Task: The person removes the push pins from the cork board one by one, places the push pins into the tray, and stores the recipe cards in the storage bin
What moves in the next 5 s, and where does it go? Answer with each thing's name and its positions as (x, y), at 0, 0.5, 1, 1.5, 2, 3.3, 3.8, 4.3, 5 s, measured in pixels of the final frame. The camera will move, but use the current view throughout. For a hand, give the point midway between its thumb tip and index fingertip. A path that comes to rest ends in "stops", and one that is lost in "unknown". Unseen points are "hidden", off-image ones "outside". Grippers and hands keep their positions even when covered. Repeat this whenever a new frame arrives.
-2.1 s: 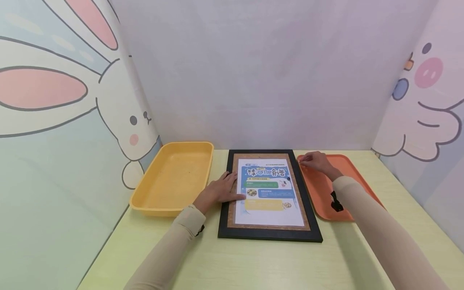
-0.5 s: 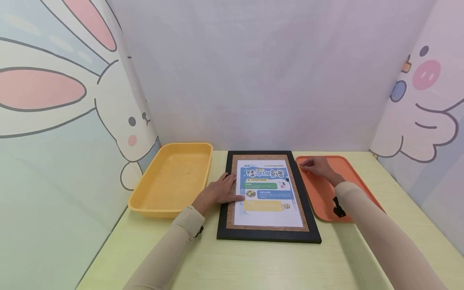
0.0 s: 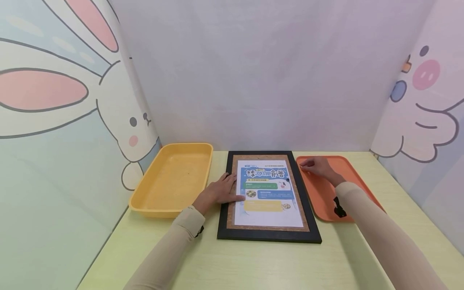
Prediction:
right hand: (304, 167) (304, 167) (304, 167) (300, 168) (298, 169) (291, 174) (291, 177) (291, 178) (289, 180)

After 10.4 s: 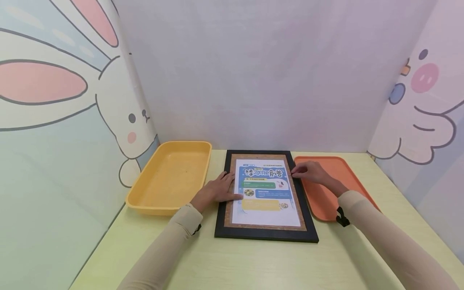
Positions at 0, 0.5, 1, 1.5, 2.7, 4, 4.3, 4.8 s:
black push pin: (292, 174) (295, 173) (297, 172) (299, 173) (301, 175) stops
right hand: (295, 176) (298, 175) (299, 174) stops

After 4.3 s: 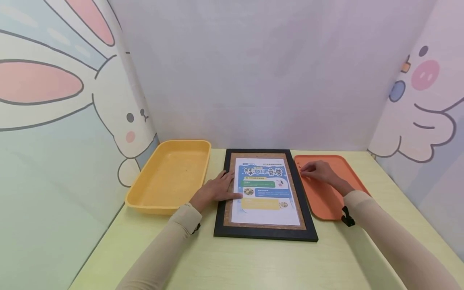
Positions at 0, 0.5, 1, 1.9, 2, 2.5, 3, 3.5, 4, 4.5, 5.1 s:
laminated recipe card: (263, 189) (263, 189) (263, 189) (263, 189) (263, 189) (263, 189) (263, 189) (263, 189) (263, 188) (263, 187) (259, 179)
right hand: (304, 174) (302, 173) (298, 175) (293, 177) stops

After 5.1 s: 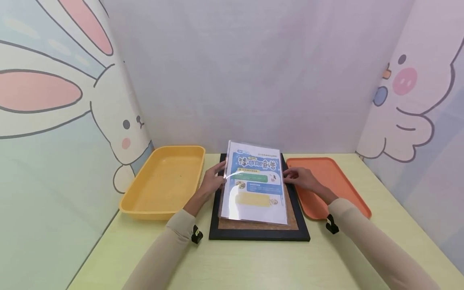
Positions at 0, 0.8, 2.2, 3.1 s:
laminated recipe card: (254, 181) (225, 170) (177, 173) (167, 178)
left hand: (224, 171) (195, 161) (146, 165) (131, 167)
right hand: (286, 179) (291, 174) (297, 176) (298, 179)

